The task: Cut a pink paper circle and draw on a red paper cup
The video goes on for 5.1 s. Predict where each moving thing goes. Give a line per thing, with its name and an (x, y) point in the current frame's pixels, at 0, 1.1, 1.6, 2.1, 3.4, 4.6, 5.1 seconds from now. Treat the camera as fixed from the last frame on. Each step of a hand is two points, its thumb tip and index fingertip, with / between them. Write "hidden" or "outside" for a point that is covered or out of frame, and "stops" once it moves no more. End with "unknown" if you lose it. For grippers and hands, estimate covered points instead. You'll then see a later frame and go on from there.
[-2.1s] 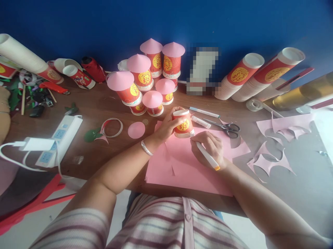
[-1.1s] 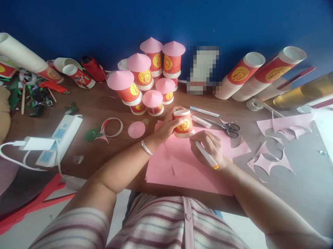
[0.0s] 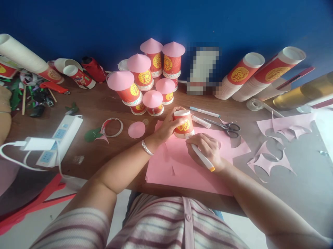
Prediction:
white marker with orange end: (203, 157) (204, 157) (208, 161) (203, 164) (205, 166) (206, 161) (206, 163)
right hand: (190, 142)/(188, 145) (192, 141)/(189, 145) (192, 144)/(190, 147) (188, 147)/(186, 151) (188, 149)/(187, 153) (191, 145)/(189, 147) (192, 147)/(190, 151)

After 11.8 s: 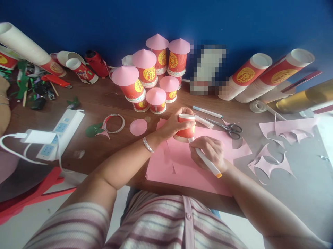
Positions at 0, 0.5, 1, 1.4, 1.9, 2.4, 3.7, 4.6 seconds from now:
left hand: (196, 124)/(191, 116) (196, 124)/(191, 116) (196, 123)/(192, 116) (196, 123)/(192, 116) (193, 118)/(190, 113) stops

